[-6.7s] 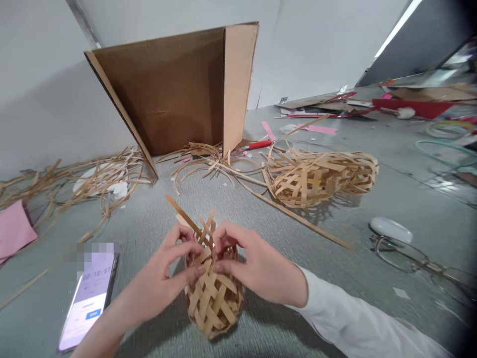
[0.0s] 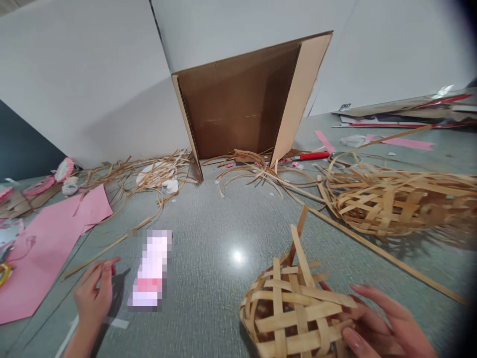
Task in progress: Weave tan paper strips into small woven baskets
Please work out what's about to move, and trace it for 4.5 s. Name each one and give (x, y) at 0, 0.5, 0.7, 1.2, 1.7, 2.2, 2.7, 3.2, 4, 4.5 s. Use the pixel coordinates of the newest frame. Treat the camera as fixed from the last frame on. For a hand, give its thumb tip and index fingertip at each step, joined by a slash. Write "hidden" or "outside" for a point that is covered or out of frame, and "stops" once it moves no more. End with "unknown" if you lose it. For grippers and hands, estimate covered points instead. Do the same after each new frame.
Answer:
small round woven paper basket: hidden hidden hidden (296, 303) (289, 297) (279, 281) (281, 299) (283, 280) (278, 254) (277, 260)
left hand: (109, 264)/(120, 260) (109, 265)/(119, 260) (109, 261)/(119, 258) (204, 276)/(209, 260) (286, 265)/(278, 272) (281, 263)/(267, 271) (282, 262)/(272, 270) (271, 242)/(271, 236) (264, 250)/(272, 234) (277, 260)/(279, 247)

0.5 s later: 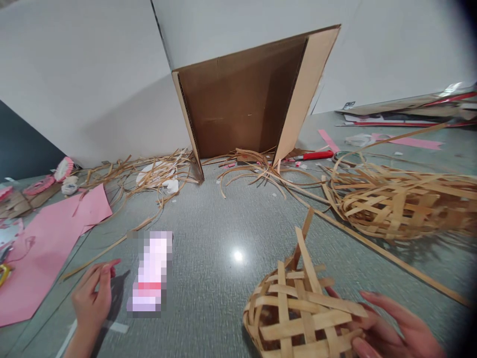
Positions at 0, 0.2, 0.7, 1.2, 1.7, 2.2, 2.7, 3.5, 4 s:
small round woven paper basket: hidden hidden (304, 314) (296, 306) (284, 288) (287, 308) (288, 287) (282, 258) (281, 265)
left hand: (107, 267)/(118, 262) (108, 264)/(118, 260) (205, 282)/(211, 264) (292, 272)/(283, 278) (287, 269)/(271, 277) (288, 268)/(276, 276) (275, 246)/(275, 240) (267, 253)/(276, 237) (281, 265)/(283, 251)

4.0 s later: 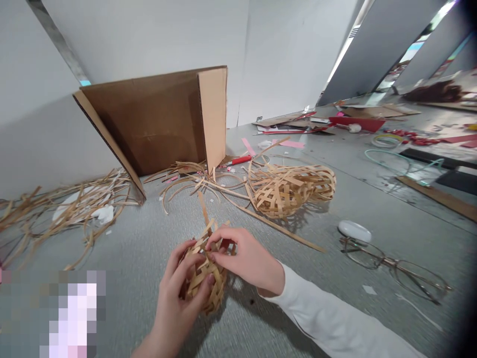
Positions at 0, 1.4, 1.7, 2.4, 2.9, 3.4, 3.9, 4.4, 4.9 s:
small round woven paper basket: (204, 273) (209, 299) (211, 300) (212, 306) (210, 308) (212, 295) (202, 278) (203, 277) (200, 280)
left hand: (206, 273)/(207, 259) (198, 275)/(194, 283) (202, 278)/(196, 287) (203, 284)/(200, 293) (201, 283)/(197, 293) (192, 279)/(201, 276) (177, 256)/(181, 242) (189, 264)/(188, 269) (183, 269)/(187, 267)
right hand: (211, 254)/(204, 253) (208, 280)/(209, 265) (210, 280)/(205, 263) (213, 283)/(198, 267) (214, 283)/(205, 267) (210, 273)/(201, 255) (211, 261)/(207, 238) (208, 270)/(199, 245) (215, 264)/(195, 251)

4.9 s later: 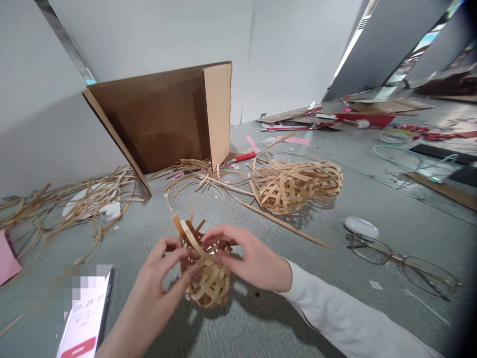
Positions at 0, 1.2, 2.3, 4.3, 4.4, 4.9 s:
small round woven paper basket: (206, 271) (207, 274) (205, 274) (217, 247) (215, 245) (205, 239)
left hand: (191, 261)/(194, 259) (198, 256)/(203, 258) (202, 262)/(204, 276) (129, 300)/(116, 271) (167, 288)/(160, 254) (211, 249)/(196, 214)
right hand: (221, 257)/(202, 244) (216, 252)/(206, 240) (208, 258)/(201, 248) (223, 224)/(224, 199) (223, 220)/(226, 198) (216, 228)/(221, 201)

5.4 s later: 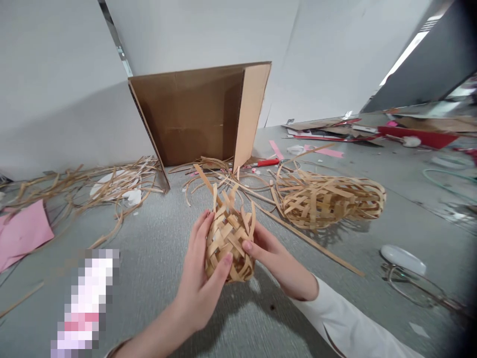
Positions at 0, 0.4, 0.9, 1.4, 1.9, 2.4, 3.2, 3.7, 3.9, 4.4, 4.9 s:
small round woven paper basket: (230, 245) (225, 247) (218, 247) (215, 251) (222, 235) (219, 238) (220, 240) (220, 241) (219, 241) (210, 229) (224, 242)
left hand: (224, 251)/(213, 215) (224, 252)/(212, 215) (215, 250)/(205, 216) (193, 252)/(190, 219) (213, 259)/(201, 225) (209, 258)/(204, 232) (219, 270)/(200, 240) (216, 268)/(210, 254) (216, 263)/(210, 252) (212, 253)/(193, 229) (225, 277)/(214, 257)
right hand: (240, 239)/(227, 212) (236, 238)/(224, 218) (226, 237)/(219, 219) (235, 283)/(226, 207) (229, 250)/(241, 204) (216, 269)/(236, 216) (240, 283)/(240, 212) (236, 288)/(247, 210) (232, 285)/(247, 210) (249, 242)/(249, 200) (249, 234)/(245, 236)

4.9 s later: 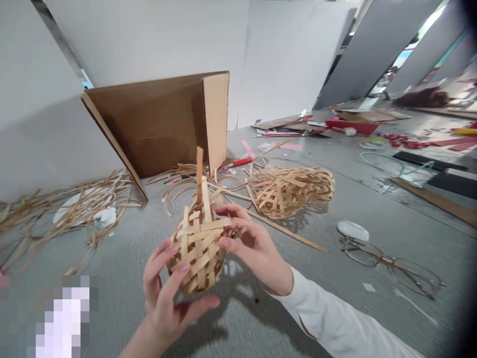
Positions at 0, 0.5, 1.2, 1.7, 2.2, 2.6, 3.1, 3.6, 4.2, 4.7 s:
small round woven paper basket: (198, 251) (195, 301) (190, 289) (206, 283) (218, 320) (212, 317) (210, 320) (209, 319) (213, 274) (215, 280)
left hand: (206, 285)/(190, 268) (193, 336)/(167, 287) (194, 324)/(174, 298) (204, 311)/(197, 294) (212, 343)/(205, 324) (187, 319)/(195, 312) (198, 306)/(202, 291) (194, 296)/(198, 277) (202, 302)/(188, 273) (206, 312)/(192, 291)
right hand: (217, 238)/(217, 240) (212, 272)/(206, 245) (201, 310)/(210, 252) (219, 302)/(223, 252) (236, 345)/(244, 284) (226, 342)/(239, 278) (214, 339)/(225, 275) (214, 340)/(223, 272) (233, 286)/(234, 246) (239, 303)/(231, 251)

